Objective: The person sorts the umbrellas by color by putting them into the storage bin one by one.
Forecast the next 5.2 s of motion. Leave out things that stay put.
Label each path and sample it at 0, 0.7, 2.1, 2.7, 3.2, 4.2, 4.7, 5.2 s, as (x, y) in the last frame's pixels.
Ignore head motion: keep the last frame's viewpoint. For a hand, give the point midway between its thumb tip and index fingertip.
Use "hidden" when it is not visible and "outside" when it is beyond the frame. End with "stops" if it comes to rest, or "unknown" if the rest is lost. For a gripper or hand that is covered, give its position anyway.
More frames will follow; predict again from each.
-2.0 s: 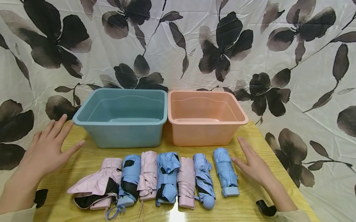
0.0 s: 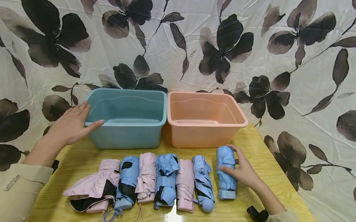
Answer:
light blue folded umbrella: (226, 172) (227, 141) (185, 104) (181, 111) (177, 115) (179, 119) stops
right hand: (218, 154) (226, 127) (183, 92) (175, 105) (171, 113) (171, 109) (186, 114) (197, 142)

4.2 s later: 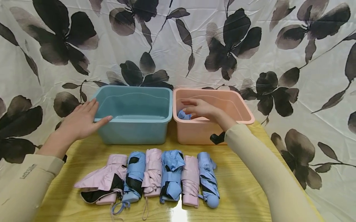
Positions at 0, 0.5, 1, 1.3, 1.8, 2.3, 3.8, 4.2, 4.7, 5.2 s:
blue umbrella with round handle: (207, 179) (207, 179) (207, 179) (207, 179) (207, 179) (208, 180) (212, 152) (214, 131) (217, 103) (206, 98)
right hand: (177, 106) (191, 111) (203, 138) (199, 152) (195, 160) (194, 161) (208, 141) (215, 122) (221, 94) (206, 85)

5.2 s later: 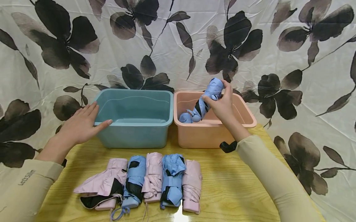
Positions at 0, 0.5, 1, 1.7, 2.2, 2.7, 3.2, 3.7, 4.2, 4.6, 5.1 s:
blue umbrella with round handle: (206, 101) (198, 108) (197, 112) (196, 115) (194, 117) (198, 120) stops
right hand: (207, 88) (192, 99) (189, 108) (189, 116) (187, 117) (187, 116) (194, 107) (207, 123) (197, 152) (185, 168) (180, 172)

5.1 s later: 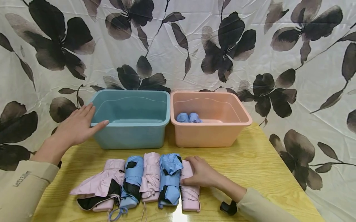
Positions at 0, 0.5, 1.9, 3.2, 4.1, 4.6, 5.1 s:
tightly rolled pink umbrella: (190, 185) (193, 187) (180, 122) (138, 110) (131, 118) hidden hidden
right hand: (177, 169) (182, 169) (183, 110) (132, 103) (124, 117) (125, 118) (123, 116)

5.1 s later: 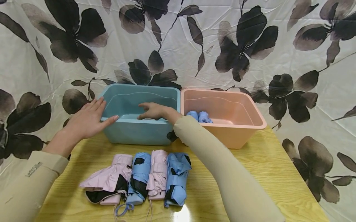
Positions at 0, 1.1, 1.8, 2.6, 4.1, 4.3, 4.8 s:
bulky blue and black umbrella: (177, 179) (177, 179) (177, 179) (177, 179) (207, 144) (218, 130) (237, 100)
right hand: (133, 112) (169, 111) (178, 148) (170, 160) (204, 133) (216, 120) (236, 89)

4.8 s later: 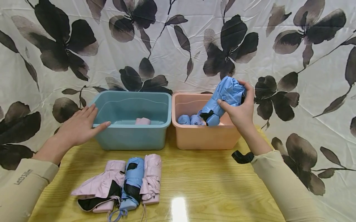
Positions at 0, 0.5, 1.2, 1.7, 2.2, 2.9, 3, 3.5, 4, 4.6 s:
bulky blue and black umbrella: (222, 101) (218, 103) (209, 116) (205, 119) (206, 121) (209, 121) stops
right hand: (222, 91) (214, 92) (201, 112) (201, 118) (199, 120) (202, 116) (203, 115) (205, 109) (183, 134) (148, 162)

